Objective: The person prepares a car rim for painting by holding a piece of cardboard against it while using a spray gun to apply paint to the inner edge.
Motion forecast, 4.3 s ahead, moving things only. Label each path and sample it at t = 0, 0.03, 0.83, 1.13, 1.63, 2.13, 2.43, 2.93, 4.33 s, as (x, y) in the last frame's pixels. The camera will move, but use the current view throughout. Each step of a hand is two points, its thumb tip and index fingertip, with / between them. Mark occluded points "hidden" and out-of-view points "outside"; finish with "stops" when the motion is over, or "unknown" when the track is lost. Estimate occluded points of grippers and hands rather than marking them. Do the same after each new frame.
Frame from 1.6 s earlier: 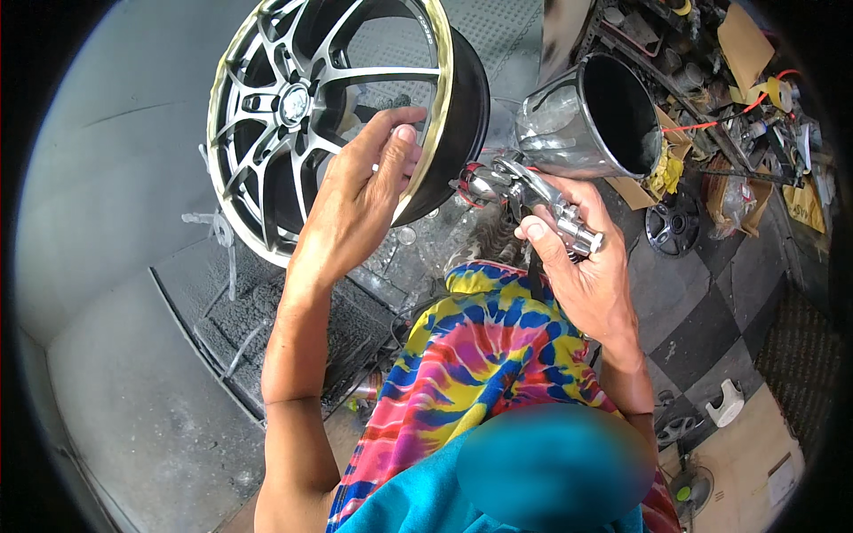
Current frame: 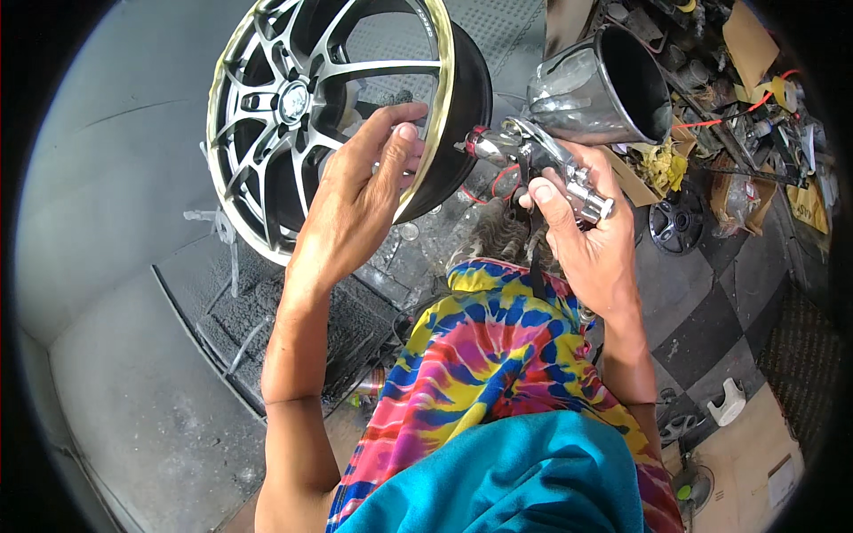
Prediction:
metal spray gun with paint cup: (553, 137) (555, 136) (557, 130) (549, 146) (544, 160) (541, 169) (567, 142) (583, 110) (552, 155)
left hand: (411, 125)/(422, 118) (410, 125)/(422, 118) (410, 124)/(423, 117) (413, 117)/(425, 109) (418, 104)/(429, 99) (428, 84)/(437, 78) (432, 75)/(440, 67) (433, 66)/(441, 59) (418, 88)/(429, 84)
right hand: (532, 185)/(539, 156) (533, 184)/(540, 154) (537, 177)/(543, 148) (530, 195)/(539, 162) (526, 211)/(534, 175) (526, 220)/(532, 182) (549, 188)/(554, 151) (565, 157)/(571, 129) (534, 207)/(541, 171)

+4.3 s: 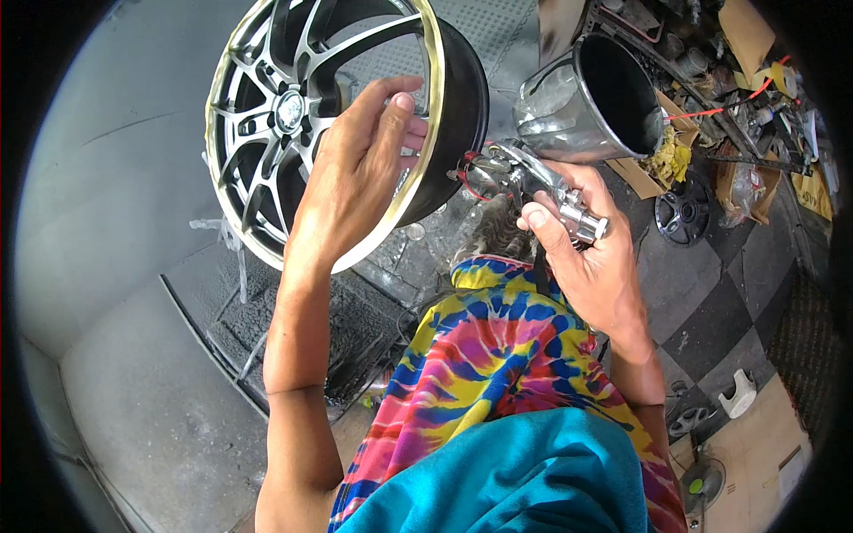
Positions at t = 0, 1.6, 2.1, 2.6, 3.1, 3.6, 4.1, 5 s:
metal spray gun with paint cup: (544, 156) (569, 110) (569, 100) (557, 131) (546, 156) (534, 172) (553, 155) (540, 178)
right hand: (527, 209)/(533, 172) (554, 159)/(558, 124) (554, 148)/(560, 116) (539, 181)/(547, 151) (531, 206)/(537, 172) (519, 228)/(523, 188) (536, 206)/(541, 171) (527, 228)/(530, 186)

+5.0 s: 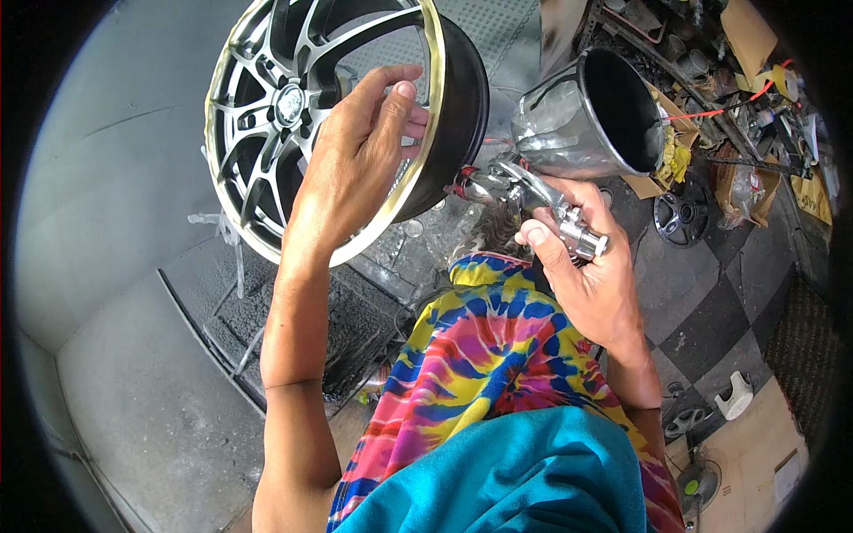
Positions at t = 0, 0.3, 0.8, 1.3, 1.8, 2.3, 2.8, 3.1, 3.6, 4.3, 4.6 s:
metal spray gun with paint cup: (541, 172) (544, 172) (566, 146) (574, 118) (587, 87) (582, 87) (570, 112) (562, 126) (546, 152) (554, 147) (569, 135)
left hand: (406, 85)/(417, 80) (406, 84)/(418, 81) (414, 77)/(424, 68) (400, 117)/(416, 131) (408, 118)/(422, 133) (407, 116)/(423, 128) (407, 101)/(426, 118) (406, 95)/(426, 113) (406, 89)/(427, 105) stops
right hand: (528, 222)/(531, 180) (528, 228)/(532, 188) (550, 195)/(554, 157) (555, 172)/(559, 145) (570, 136)/(573, 111) (563, 137)/(568, 111) (554, 164)/(560, 139) (546, 178)/(553, 152) (534, 208)/(538, 174) (538, 199)/(542, 169) (551, 184)/(557, 146)

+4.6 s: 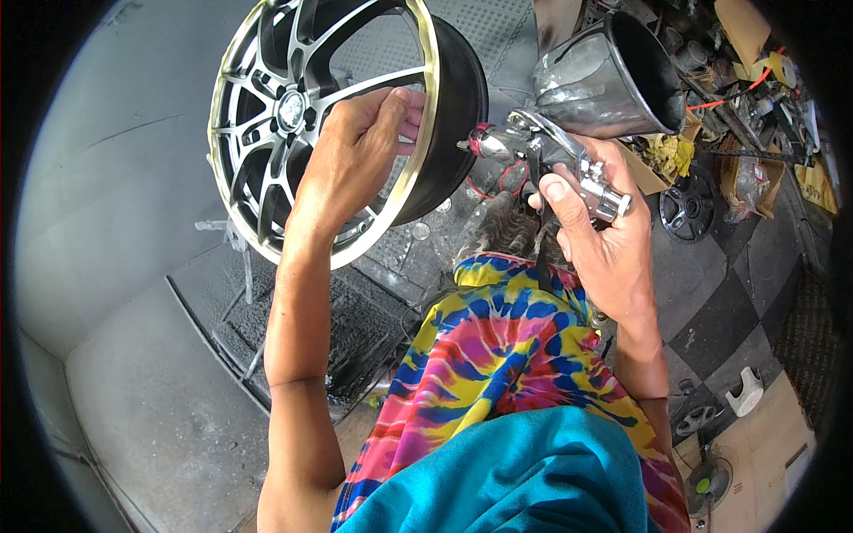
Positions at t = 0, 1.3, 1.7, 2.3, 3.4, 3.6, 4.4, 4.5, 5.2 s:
black and silver car wheel rim: (341, 112) (339, 108) (340, 116) (363, 111) (344, 115) stops
metal spray gun with paint cup: (561, 131) (558, 130) (569, 108) (588, 96) (538, 101) (534, 116) (544, 107) (545, 102) (554, 75)
left hand: (399, 90)/(422, 104) (401, 81)/(423, 98) (400, 89)/(424, 105) (337, 75)/(358, 88) (389, 83)/(409, 109) stops
right hand: (545, 181)/(550, 143) (540, 181)/(546, 148) (554, 159)/(557, 131) (568, 140)/(571, 109) (523, 150)/(527, 120) (520, 167)/(524, 135) (529, 156)/(533, 129) (531, 149)/(535, 123) (537, 123)/(542, 103)

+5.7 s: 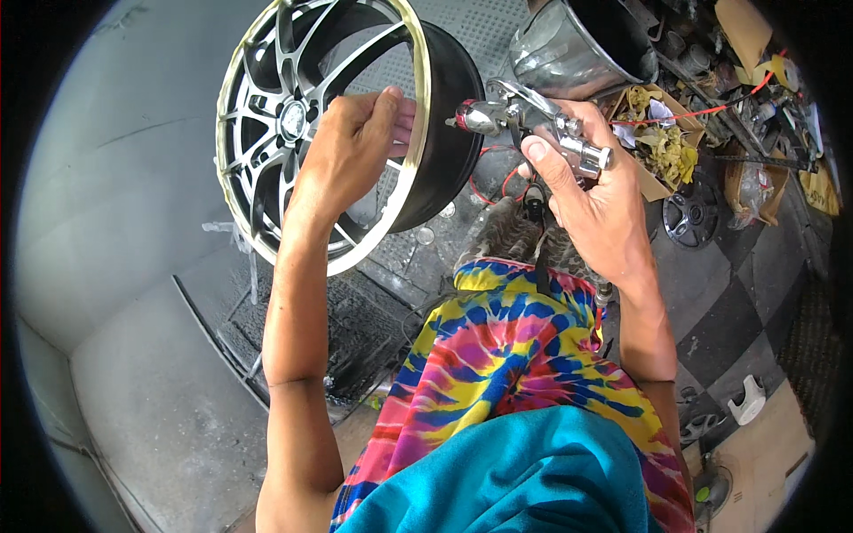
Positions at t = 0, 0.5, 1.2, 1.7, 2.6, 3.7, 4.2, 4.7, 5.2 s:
metal spray gun with paint cup: (542, 96) (534, 128) (552, 85) (542, 104) (529, 149) (543, 139) (543, 139) (531, 140) (532, 140)
left hand: (398, 87)/(412, 113) (399, 85)/(414, 109) (399, 86)/(412, 109) (399, 85)/(414, 109) (404, 85)/(416, 108) (392, 134)/(408, 140) (396, 134)/(413, 147) (401, 128)/(417, 140) (406, 130)/(415, 138)
right hand: (526, 145)/(533, 121) (521, 178)/(526, 146) (538, 131)/(543, 107) (528, 152)/(535, 126) (520, 197)/(525, 166) (531, 187)/(535, 161) (529, 189)/(534, 160) (517, 191)/(522, 158) (518, 190)/(523, 156)

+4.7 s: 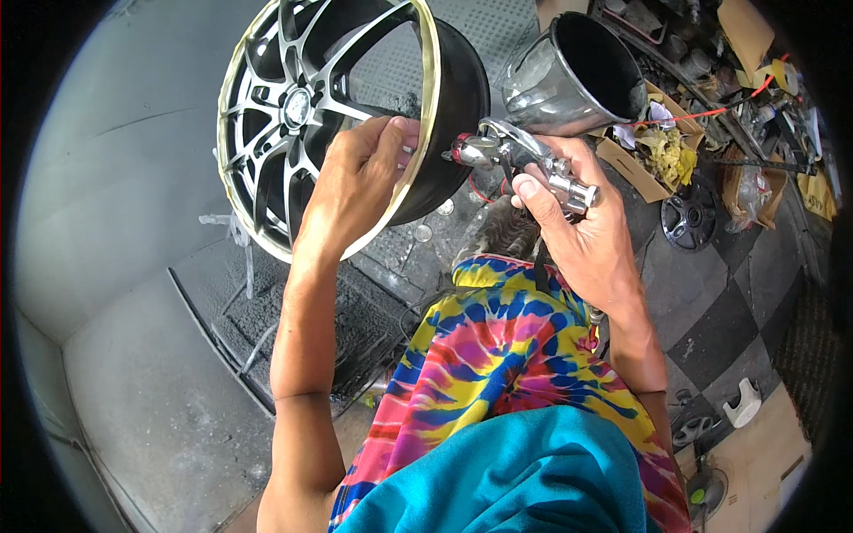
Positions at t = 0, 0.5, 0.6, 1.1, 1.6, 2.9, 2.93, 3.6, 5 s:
metal spray gun with paint cup: (533, 132) (534, 132) (533, 132) (534, 129) (530, 136) (553, 102) (554, 101) (551, 99) (525, 154)
right hand: (518, 182)/(524, 150) (519, 181)/(525, 148) (518, 181)/(524, 148) (518, 177)/(524, 147) (516, 188)/(522, 150) (535, 151)/(540, 128) (536, 149)/(541, 125) (534, 148)/(541, 125) (511, 205)/(515, 168)

